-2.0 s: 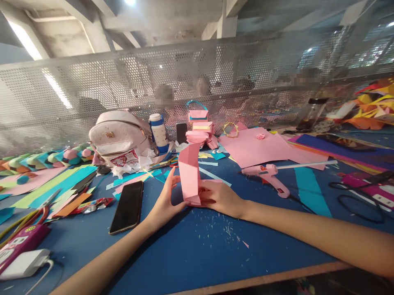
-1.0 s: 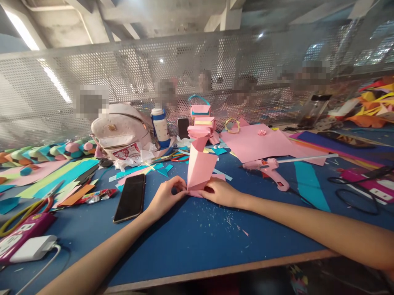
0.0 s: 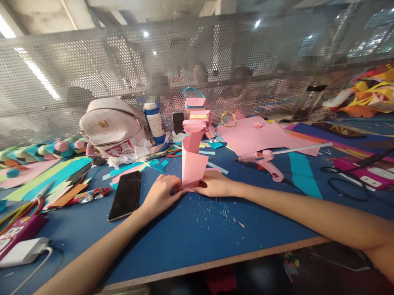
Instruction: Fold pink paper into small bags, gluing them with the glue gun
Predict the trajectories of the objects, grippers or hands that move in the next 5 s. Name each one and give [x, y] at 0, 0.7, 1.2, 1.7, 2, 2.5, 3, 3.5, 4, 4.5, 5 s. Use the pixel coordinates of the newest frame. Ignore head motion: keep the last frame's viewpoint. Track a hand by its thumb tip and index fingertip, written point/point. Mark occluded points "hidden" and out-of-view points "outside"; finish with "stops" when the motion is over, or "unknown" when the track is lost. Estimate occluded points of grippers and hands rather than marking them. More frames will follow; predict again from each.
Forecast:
folded pink paper sheet: [193, 168] [192, 167] [202, 164] [206, 170] [208, 170] [205, 172] [205, 171] [189, 163] [189, 165] [188, 168] [190, 169]
left hand: [185, 190]/[180, 193] [190, 180]/[181, 150] [196, 185]/[184, 153] [191, 184]/[194, 182] [195, 189]/[201, 188] [199, 194]/[205, 193] [198, 193]/[203, 193] [194, 185]/[197, 185] [190, 183]/[191, 184] [189, 182]/[188, 185] [189, 185]/[190, 189]
right hand: [193, 189]/[194, 186] [194, 183]/[191, 186] [197, 171]/[197, 178] [199, 180]/[194, 182] [201, 185]/[206, 193] [205, 196]/[194, 191] [205, 192]/[198, 193] [199, 186]/[201, 183] [202, 177]/[203, 181] [194, 140]/[195, 148] [186, 120]/[188, 116]

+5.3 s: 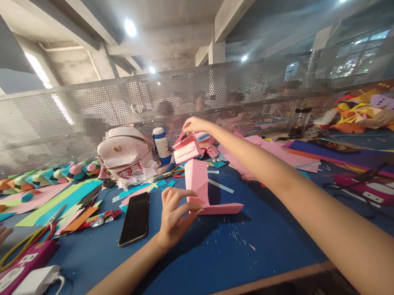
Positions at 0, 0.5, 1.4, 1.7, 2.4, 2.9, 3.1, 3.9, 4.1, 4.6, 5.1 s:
folded pink paper sheet: [199, 190] [198, 190] [193, 187] [194, 187] [195, 188] [194, 196] [195, 199] [206, 213] [207, 216] [208, 208] [202, 200]
pink paper bag with pink handle: [187, 150] [193, 130] stops
pink paper bag with blue handle: [204, 140] [206, 169] stops
left hand: [199, 205]/[200, 209] [199, 205]/[200, 209] [195, 202]/[196, 204] [193, 200]/[195, 201] [193, 200]/[193, 203] [164, 174]/[164, 169] [175, 178]/[175, 173] [185, 196]/[188, 186] [193, 196]/[199, 187] [200, 188]/[208, 180] [191, 174]/[193, 165]
right hand: [187, 132]/[185, 132] [194, 122]/[192, 119] [201, 199]/[202, 200] [202, 196]/[204, 196] [205, 192]/[206, 194] [205, 205]/[203, 206] [213, 208]/[211, 211] [234, 229]/[230, 233] [233, 240]/[228, 238] [225, 241]/[220, 219] [218, 234]/[216, 218]

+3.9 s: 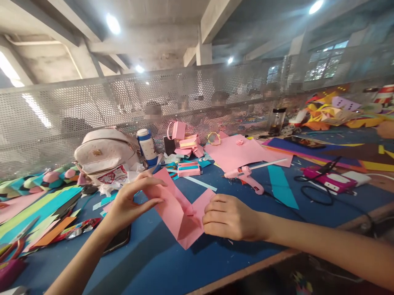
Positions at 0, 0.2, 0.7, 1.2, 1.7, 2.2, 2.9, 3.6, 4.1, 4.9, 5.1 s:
folded pink paper sheet: [182, 213] [183, 215] [186, 207] [181, 200] [177, 189] [173, 190] [171, 190] [173, 195] stops
left hand: [161, 198]/[164, 187] [169, 197]/[175, 188] [176, 188]/[183, 180] [169, 175]/[170, 166] [176, 190]/[177, 185] [180, 204]/[183, 203] [178, 204]/[181, 205] [178, 206]/[178, 210] [177, 207]/[177, 211] [188, 215]/[162, 175] [188, 215]/[166, 177]
right hand: [208, 225]/[206, 229] [208, 237]/[204, 235] [203, 238]/[200, 217] [197, 232]/[196, 217] [191, 200]/[191, 201] [187, 201]/[190, 202] [185, 197]/[185, 198] [191, 197]/[190, 198] [191, 198]/[189, 198] stops

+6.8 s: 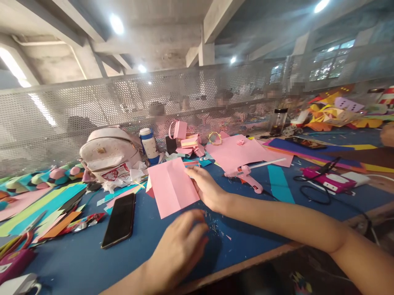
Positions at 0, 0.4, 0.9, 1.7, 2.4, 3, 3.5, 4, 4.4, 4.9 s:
folded pink paper sheet: [173, 188] [168, 168] [161, 183] [169, 181] [167, 189] [171, 190] [168, 173] [177, 202] [168, 226] [171, 214]
pink hot glue gun: [243, 174] [243, 174] [243, 174] [243, 174] [243, 174] [241, 173] [241, 165] [252, 173] [249, 181] [245, 180]
left hand: [203, 237]/[210, 231] [177, 203]/[178, 185] unknown
right hand: [183, 169]/[186, 172] [186, 166]/[187, 168] [177, 171]/[179, 174] [192, 188]/[189, 185] [270, 196]/[271, 190] [238, 182]/[238, 182] [236, 172]/[237, 176] [248, 181]/[244, 181] [245, 191]/[238, 188] [241, 190]/[235, 188]

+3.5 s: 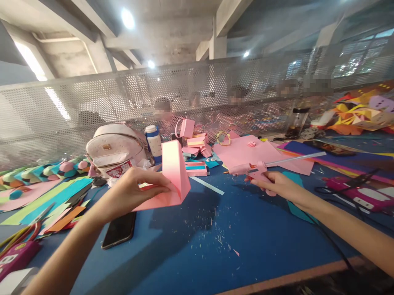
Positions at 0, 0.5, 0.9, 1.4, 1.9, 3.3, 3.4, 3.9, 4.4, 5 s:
folded pink paper sheet: [172, 179] [180, 210] [170, 234] [174, 222] [193, 203] [186, 196] [186, 199] [185, 199] [193, 198] [197, 199]
pink hot glue gun: [256, 172] [273, 185] [275, 197] [269, 194] [253, 171] [229, 165] [228, 164] [228, 161] [235, 155] [237, 152]
left hand: [169, 188]/[173, 190] [197, 218]/[198, 225] [165, 265]/[174, 250] [177, 246]/[182, 245] [205, 197]/[202, 192] [203, 183]/[183, 159] [205, 185]/[184, 159] [195, 176]/[180, 141] [191, 179]/[188, 176] [193, 178]/[188, 165]
right hand: [250, 180]/[249, 183] [265, 192]/[258, 191] [260, 204]/[251, 198] [255, 202]/[247, 197] [229, 183]/[226, 180] [207, 186]/[211, 182] [206, 185]/[211, 181] [207, 182]/[210, 180] [211, 176]/[214, 172] [212, 172]/[215, 169]

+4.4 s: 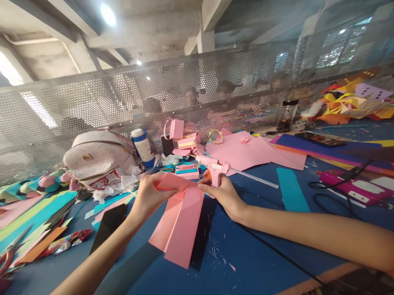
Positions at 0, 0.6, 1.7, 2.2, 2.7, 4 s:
folded pink paper sheet: [180, 211] [184, 212] [183, 223] [186, 222] [190, 224] [194, 223]
pink hot glue gun: [216, 168] [217, 165] [226, 181] [225, 177] [224, 176] [231, 176]
left hand: [178, 189]/[175, 185] [179, 188]/[174, 173] [169, 190]/[169, 190] stops
right hand: [198, 184]/[203, 178] [199, 181]/[204, 176] [219, 194]/[220, 197] [218, 191]/[224, 203] [217, 188]/[221, 200] [224, 187]/[237, 204]

